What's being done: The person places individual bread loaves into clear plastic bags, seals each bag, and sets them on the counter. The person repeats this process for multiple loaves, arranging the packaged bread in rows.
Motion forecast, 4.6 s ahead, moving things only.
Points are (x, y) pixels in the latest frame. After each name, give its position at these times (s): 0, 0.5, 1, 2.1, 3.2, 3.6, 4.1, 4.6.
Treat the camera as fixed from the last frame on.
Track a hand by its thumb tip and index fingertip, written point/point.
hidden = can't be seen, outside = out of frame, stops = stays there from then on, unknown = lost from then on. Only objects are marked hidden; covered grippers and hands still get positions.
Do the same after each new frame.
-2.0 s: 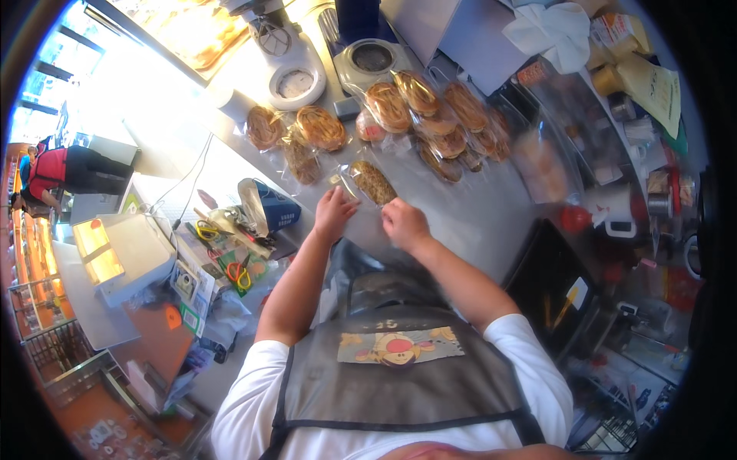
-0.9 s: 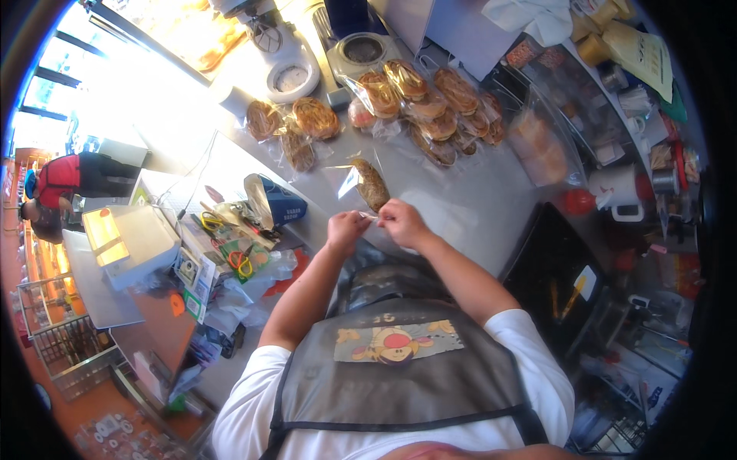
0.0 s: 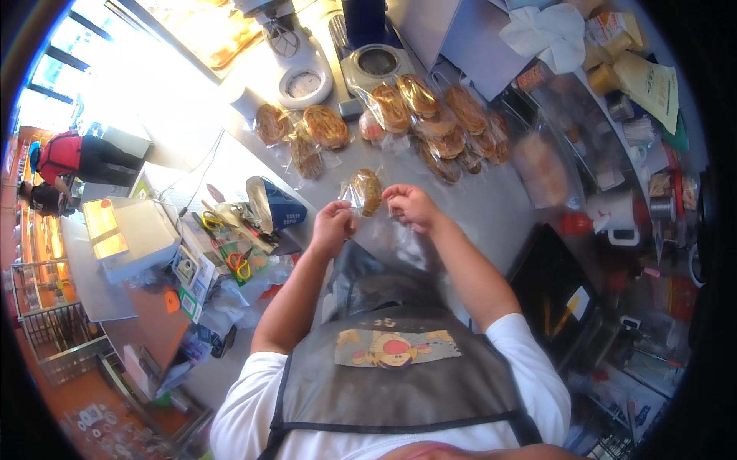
bagged dark seeded loaf: (366, 191) (369, 186) (371, 200) (324, 117) (329, 122) stops
bagged golden swirled bread: (389, 107) (389, 107) (389, 107) (383, 109) (393, 206) stops
left hand: (349, 212)/(349, 207) (340, 202)/(345, 194) (344, 220)/(343, 227) (303, 137)/(308, 134) (377, 221)/(372, 223) (367, 191)/(367, 195) (366, 208)/(366, 215) (376, 232)/(379, 236)
right hand: (390, 203)/(384, 199) (400, 195)/(394, 184) (397, 221)/(400, 222) (399, 106)/(400, 97) (387, 255)/(391, 245) (378, 245)/(382, 244) (383, 259)/(383, 255) (383, 247)/(383, 244)

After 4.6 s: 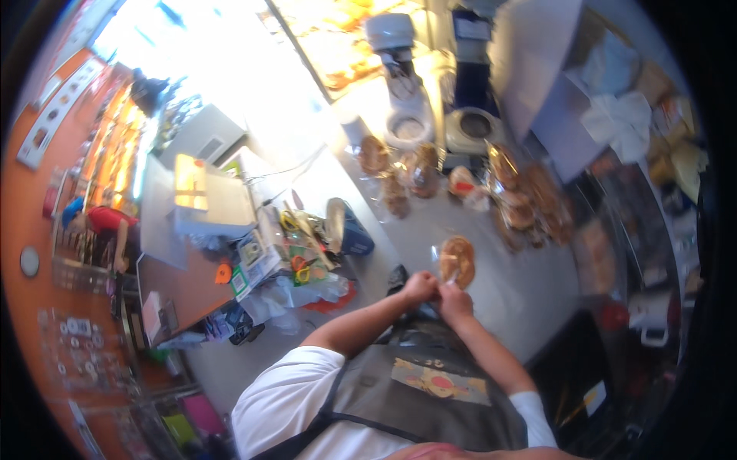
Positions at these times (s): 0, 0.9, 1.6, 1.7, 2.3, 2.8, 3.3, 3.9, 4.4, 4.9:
bagged golden swirled bread: (457, 262) (459, 260) (452, 259) (456, 250) (454, 246) (448, 257) (441, 263) (451, 169) (452, 158) (452, 158)
bagged golden swirled bread: (502, 168) (502, 168) (502, 168) (502, 168) (502, 168) (502, 168) (502, 168) (504, 169) (458, 252) (454, 241)
left hand: (436, 280)/(438, 285) (435, 286)/(437, 288) (427, 267)/(431, 263) (431, 250)/(436, 244) (426, 250)/(432, 246) (421, 267)/(418, 275) (416, 272)/(417, 275) (429, 180)/(432, 182) (445, 247)/(462, 258) (439, 264)/(438, 269)
right hand: (438, 294)/(440, 292) (551, 288)/(551, 289) (470, 279)/(466, 274) (480, 261)/(477, 254) (479, 262)/(475, 251) (465, 278)/(468, 286) (496, 227)/(504, 229) (515, 167)/(514, 160) (460, 262)/(461, 246) (452, 292)/(456, 287)

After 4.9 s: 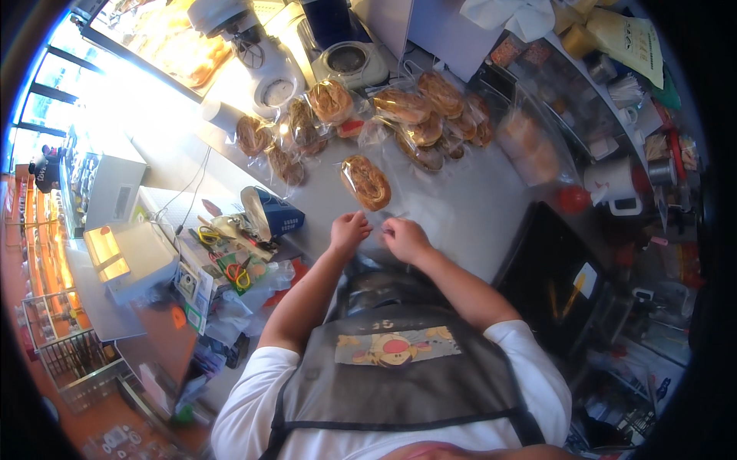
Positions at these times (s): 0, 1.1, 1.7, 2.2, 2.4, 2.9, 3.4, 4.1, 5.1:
left hand: (361, 212)/(363, 217) (354, 195)/(358, 201) (367, 218)/(368, 225) (366, 219)/(368, 220) (372, 221)/(368, 224) (373, 226)/(368, 228) (369, 227)/(371, 227) (354, 219)/(361, 214) (340, 211)/(344, 213)
right hand: (384, 236)/(387, 229) (376, 235)/(377, 235) (379, 235)/(380, 235) (375, 232)/(377, 229) (386, 225)/(388, 223) (378, 228)/(378, 224) (448, 192)/(448, 196) (404, 205)/(394, 199) (383, 199)/(382, 200)

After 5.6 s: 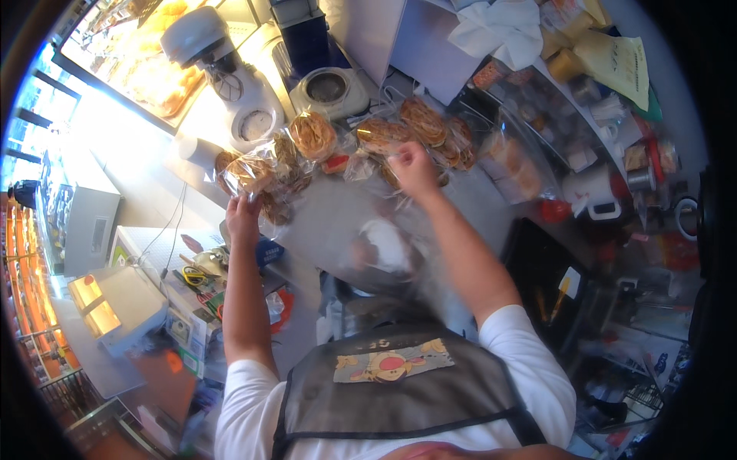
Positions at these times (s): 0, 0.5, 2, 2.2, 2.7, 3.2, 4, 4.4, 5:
bagged golden swirled bread: (383, 136) (381, 139) (369, 228) (370, 230) (370, 230) (371, 232) (369, 236) (366, 224) (361, 231)
left hand: (244, 197)/(247, 195) (254, 213)/(244, 212) (336, 219)/(337, 223) (335, 222)/(336, 227) (366, 260)/(369, 265) (364, 263)/(366, 264) (358, 265)/(356, 261) (337, 244)/(341, 240) (339, 251)/(339, 257)
right hand: (387, 160)/(394, 153) (391, 144)/(391, 139) (374, 271)/(374, 270) (374, 278)/(374, 274) (378, 275)/(375, 271) (380, 273)/(378, 272) (399, 249)/(397, 246) (397, 227)/(389, 223) (387, 239)/(389, 238)

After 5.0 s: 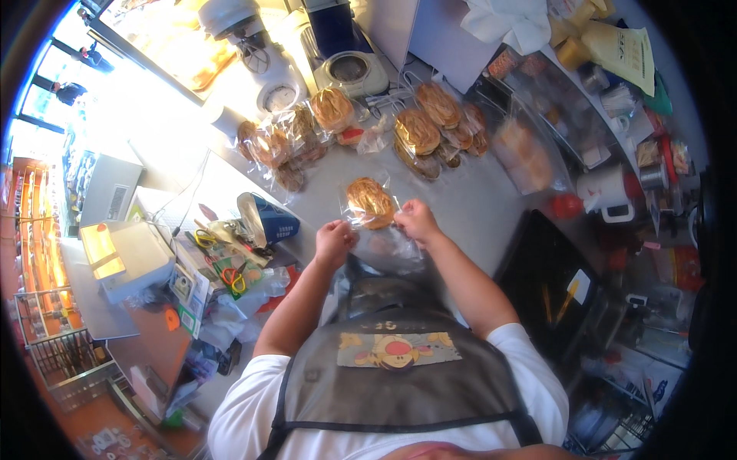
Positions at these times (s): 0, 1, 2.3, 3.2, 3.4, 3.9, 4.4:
bagged golden swirled bread: (370, 202) (314, 115) stops
bagged golden swirled bread: (417, 131) (417, 131) (376, 204) stops
left hand: (347, 221)/(346, 227) (304, 146)/(309, 149) (365, 220)/(366, 223) (380, 232)/(379, 238) (378, 228)/(379, 232) stops
right hand: (395, 214)/(398, 214) (437, 151)/(446, 147) (384, 250)/(384, 245) (386, 242)/(384, 241) (382, 241)/(381, 240) (386, 239)/(388, 238) (384, 238)/(387, 236)

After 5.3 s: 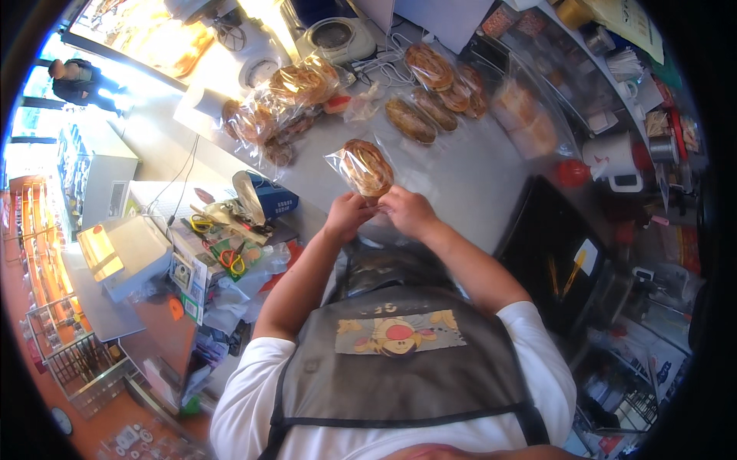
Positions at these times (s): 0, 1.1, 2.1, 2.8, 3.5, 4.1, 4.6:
bagged golden swirled bread: (366, 168) (364, 170) (357, 152) (359, 171) (373, 80) (379, 88) (379, 88)
bagged golden swirled bread: (430, 67) (430, 67) (430, 67) (430, 67) (429, 65) (425, 69) (364, 173)
left hand: (370, 199)/(372, 198) (362, 201)/(369, 202) (334, 168)/(336, 164) (339, 199)/(339, 199) (354, 104)/(357, 102) (347, 167)/(351, 166) (343, 166)/(365, 163)
right hand: (384, 207)/(385, 206) (466, 157)/(464, 157) (389, 155)/(386, 147) (387, 191)/(390, 191) (430, 94)/(432, 91) (436, 67)/(430, 58) (377, 196)/(372, 177)

